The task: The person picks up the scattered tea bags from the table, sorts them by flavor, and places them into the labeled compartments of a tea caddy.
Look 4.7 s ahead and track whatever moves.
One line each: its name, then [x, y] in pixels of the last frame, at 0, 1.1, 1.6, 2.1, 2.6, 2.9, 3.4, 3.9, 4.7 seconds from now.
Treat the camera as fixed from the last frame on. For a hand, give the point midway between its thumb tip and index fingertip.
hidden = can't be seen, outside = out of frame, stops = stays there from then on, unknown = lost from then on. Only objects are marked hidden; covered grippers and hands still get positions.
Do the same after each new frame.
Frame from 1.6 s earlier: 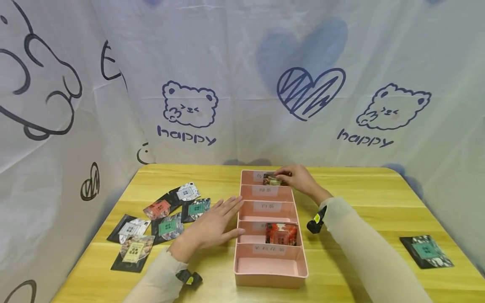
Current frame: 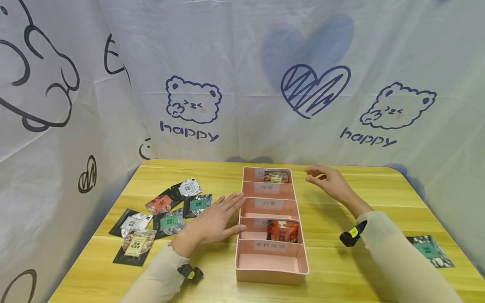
teal and black tea bag: [430, 251] [430, 251] [430, 251] [430, 251] [430, 251] [430, 251] [424, 253] [423, 252] [416, 251]
right hand: [301, 173] [328, 186] [345, 197] [374, 200] [394, 211] [402, 219] [412, 230] [412, 236] [412, 232]

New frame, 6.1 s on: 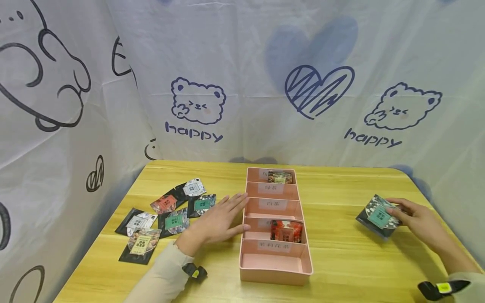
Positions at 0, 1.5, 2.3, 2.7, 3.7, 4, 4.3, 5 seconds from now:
teal and black tea bag: [380, 216] [339, 205] [320, 216] [310, 224] [292, 241] [290, 248] [290, 252] [289, 258]
right hand: [378, 201] [334, 189] [316, 198] [306, 204] [286, 219] [282, 224] [282, 230] [282, 240]

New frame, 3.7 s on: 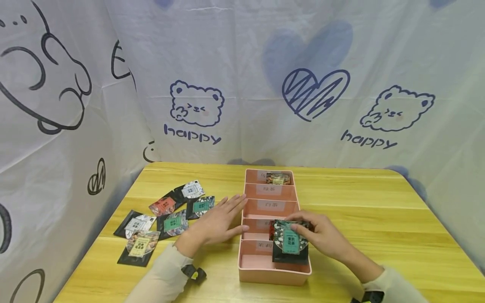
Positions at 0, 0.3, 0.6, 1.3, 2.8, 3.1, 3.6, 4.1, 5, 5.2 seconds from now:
teal and black tea bag: [290, 242] [288, 248] [288, 252] [288, 258] stops
right hand: [284, 220] [280, 225] [281, 231] [280, 241] [289, 221] [290, 214] [289, 213] [289, 214] stops

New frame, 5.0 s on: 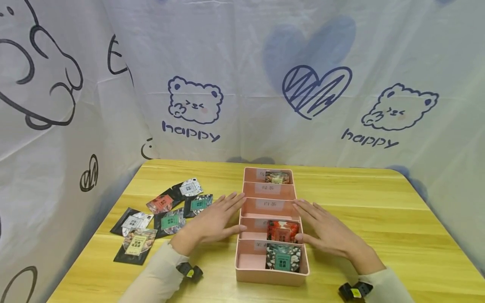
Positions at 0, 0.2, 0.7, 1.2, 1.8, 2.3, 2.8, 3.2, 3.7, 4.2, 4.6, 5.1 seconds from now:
teal and black tea bag: [199, 205] [199, 205] [199, 205] [199, 205] [201, 206] [203, 205] [204, 205] [205, 204] [206, 201] [210, 198] [218, 195] [225, 194]
left hand: [244, 208] [243, 208] [236, 203] [220, 197] [209, 199] [209, 199] [211, 199] [212, 196] [210, 191] [215, 184] [218, 183] [225, 180]

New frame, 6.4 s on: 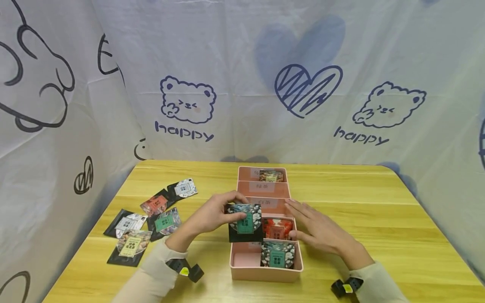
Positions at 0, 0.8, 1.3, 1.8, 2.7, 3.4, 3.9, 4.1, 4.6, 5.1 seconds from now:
teal and black tea bag: [245, 222] [250, 239] [250, 245] [251, 254] stops
left hand: [246, 208] [254, 223] [253, 227] [256, 238] [251, 239] [234, 215] [219, 202] [214, 197] [204, 187] [199, 183]

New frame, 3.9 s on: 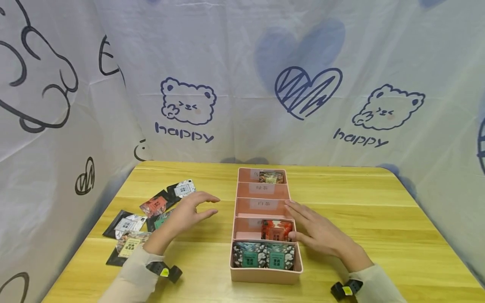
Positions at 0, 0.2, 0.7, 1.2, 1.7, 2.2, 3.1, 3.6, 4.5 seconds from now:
white and black tea bag: [183, 189] [183, 189] [183, 189] [185, 188] [186, 188] [186, 189] [188, 190] [191, 189] [197, 187]
left hand: [219, 203] [213, 198] [204, 188] [199, 184] [197, 181] [195, 183] [196, 185] [198, 182] [200, 175]

